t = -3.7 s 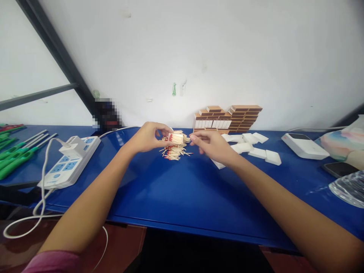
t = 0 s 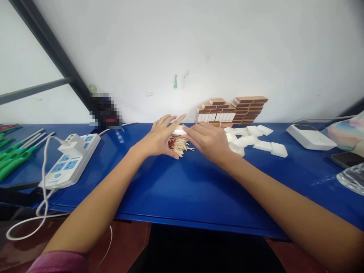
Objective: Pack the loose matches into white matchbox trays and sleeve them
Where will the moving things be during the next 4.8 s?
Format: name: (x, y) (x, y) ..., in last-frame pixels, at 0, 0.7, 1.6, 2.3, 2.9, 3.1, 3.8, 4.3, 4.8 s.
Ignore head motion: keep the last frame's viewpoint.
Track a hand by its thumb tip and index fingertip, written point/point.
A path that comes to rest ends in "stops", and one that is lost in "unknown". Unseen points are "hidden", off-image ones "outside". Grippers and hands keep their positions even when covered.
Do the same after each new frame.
white matchbox tray: (224, 155) (224, 155) hidden (215, 154) (207, 163) (210, 166) (217, 174) (211, 165) (206, 158)
white matchbox tray: (279, 149) (279, 149) (309, 157) (313, 160) stops
white matchbox tray: (262, 145) (262, 145) (292, 150) (296, 150) stops
white matchbox tray: (265, 130) hidden (269, 123) (272, 122) stops
small bunch of red-tipped matches: hidden hidden hidden hidden hidden hidden (179, 142) (194, 137) (207, 157)
left hand: (180, 159)/(185, 115) (182, 135)/(180, 122) (182, 132)/(181, 127) (191, 139)/(188, 141) (204, 169)/(199, 158) (207, 174)/(199, 164) (213, 183)/(203, 172) (208, 171)/(199, 163) (204, 164)/(199, 157)

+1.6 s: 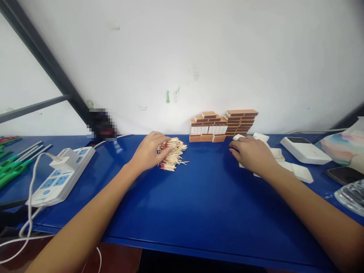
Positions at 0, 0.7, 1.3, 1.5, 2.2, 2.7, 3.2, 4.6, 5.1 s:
white matchbox tray: hidden (206, 170) (198, 180) (202, 183) (210, 191) (204, 181) (199, 174) stops
small bunch of red-tipped matches: hidden hidden hidden hidden (171, 156) (185, 151) (199, 173) stops
left hand: (173, 147)/(173, 142) (181, 156)/(178, 156) (195, 186)/(191, 173) (199, 192)/(191, 180) (205, 201)/(195, 189) (199, 188)/(191, 178) (196, 180)/(192, 172) (193, 176)/(190, 166) (195, 179)/(191, 169)
right hand: (232, 148)/(232, 149) (205, 169)/(202, 167) (201, 169)/(200, 174) (199, 172)/(198, 178) (173, 157)/(176, 160) (187, 152)/(191, 155) (205, 175)/(205, 177) (205, 171)/(201, 171) (205, 169)/(203, 172)

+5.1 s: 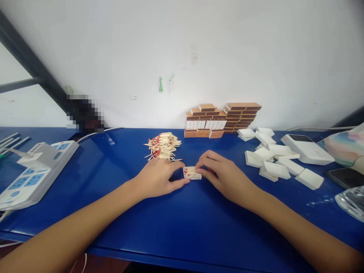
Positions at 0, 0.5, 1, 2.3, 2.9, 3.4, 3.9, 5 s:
white matchbox tray: (192, 173) (192, 174) (193, 174) (199, 189) (192, 173) (183, 160) (164, 139) (164, 137)
small bunch of red-tipped matches: (192, 172) (192, 174) (192, 174) (198, 189) (192, 173) (183, 160) (164, 139) (164, 137)
left hand: (188, 181)/(185, 169) (188, 180)/(185, 169) (187, 182)/(186, 170) (192, 197)/(187, 186) (187, 180)/(183, 171) (176, 165)/(175, 156) (157, 145)/(155, 139) (158, 144)/(156, 137)
right hand: (200, 170)/(197, 173) (200, 172)/(199, 176) (198, 176)/(195, 179) (178, 162)/(178, 161) (198, 154)/(194, 155) (194, 155)/(192, 156) (157, 167)/(158, 167) (160, 170)/(164, 169)

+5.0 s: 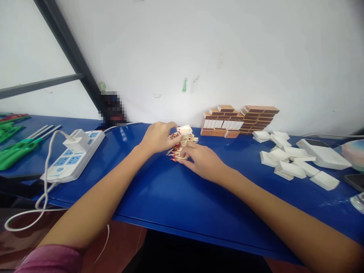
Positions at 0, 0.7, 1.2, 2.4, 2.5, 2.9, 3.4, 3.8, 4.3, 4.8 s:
white matchbox tray: (185, 130) (193, 138) (209, 163) (209, 166) (209, 166) (208, 166) (212, 167) (207, 161) (198, 143) (189, 135)
small bunch of red-tipped matches: (185, 130) (193, 138) (209, 163) hidden hidden hidden hidden hidden hidden hidden
small bunch of red-tipped matches: (179, 158) (211, 150) (214, 154) (208, 165) (208, 166) (208, 166) (211, 168) (207, 161) (198, 143) (189, 136)
red-tipped match: hidden (204, 153) (219, 140) (219, 140) (219, 140) (219, 140) (216, 141) (210, 155) hidden hidden
left hand: (179, 136)/(176, 130) (188, 145)/(184, 138) (205, 168)/(201, 160) (204, 171)/(199, 165) (204, 172)/(199, 166) (204, 172)/(199, 165) (205, 172)/(202, 165) (202, 166)/(198, 159) (194, 149)/(190, 142) (185, 141)/(180, 136)
right hand: (180, 159)/(183, 159) (212, 151)/(214, 153) (214, 155)/(217, 158) (212, 163)/(212, 165) (213, 164)/(213, 166) (212, 164)/(214, 167) (218, 142)/(219, 143) (213, 153)/(213, 157) (213, 148)/(212, 149) (190, 161)/(191, 164)

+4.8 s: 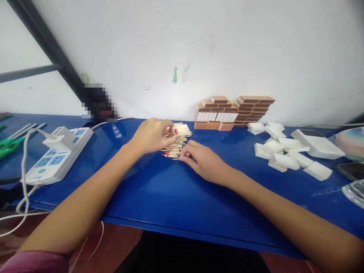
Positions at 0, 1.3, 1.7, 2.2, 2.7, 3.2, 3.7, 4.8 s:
white matchbox tray: (181, 130) (183, 133) (195, 148) (194, 151) (182, 133) (181, 133) (190, 138) (183, 134)
few red-tipped matches: (177, 159) (182, 156) (194, 145) (194, 150) hidden hidden hidden hidden
red-tipped match: hidden hidden hidden hidden hidden (196, 147) (192, 132) hidden
left hand: (177, 136)/(172, 131) (179, 139)/(172, 135) (189, 153)/(185, 145) (190, 155)/(185, 148) (178, 139)/(174, 131) (176, 139)/(172, 132) (183, 144)/(181, 137) (179, 140)/(174, 132)
right hand: (182, 157)/(183, 160) (188, 155)/(190, 157) (200, 145)/(201, 147) (197, 149)/(198, 151) (198, 144)/(197, 144) (202, 145)/(202, 148) (201, 136)/(199, 136) (194, 152)/(197, 154)

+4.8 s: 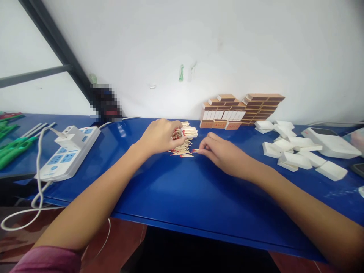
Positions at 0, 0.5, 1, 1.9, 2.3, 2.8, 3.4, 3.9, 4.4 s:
white matchbox tray: (189, 132) (209, 157) (209, 159) (209, 160) (208, 160) (209, 161) (194, 135) (191, 134) (195, 139)
few red-tipped matches: (196, 151) (213, 149) (208, 157) (208, 158) (207, 159) (208, 160) hidden hidden hidden
few red-tipped matches: hidden hidden hidden hidden hidden hidden (187, 156) (190, 158) (198, 160)
left hand: (185, 138)/(180, 131) (205, 163)/(200, 155) (204, 166)/(199, 158) (203, 166)/(199, 158) (203, 165)/(198, 157) (203, 166)/(198, 158) (189, 142)/(185, 135) (187, 140)/(180, 135) (190, 144)/(183, 139)
right hand: (201, 150)/(203, 152) (217, 150)/(219, 152) (211, 157)/(213, 159) (213, 155)/(211, 157) (211, 158)/(209, 161) (211, 158)/(212, 162) (209, 150)/(207, 151) (196, 156)/(197, 159) (202, 161)/(199, 160)

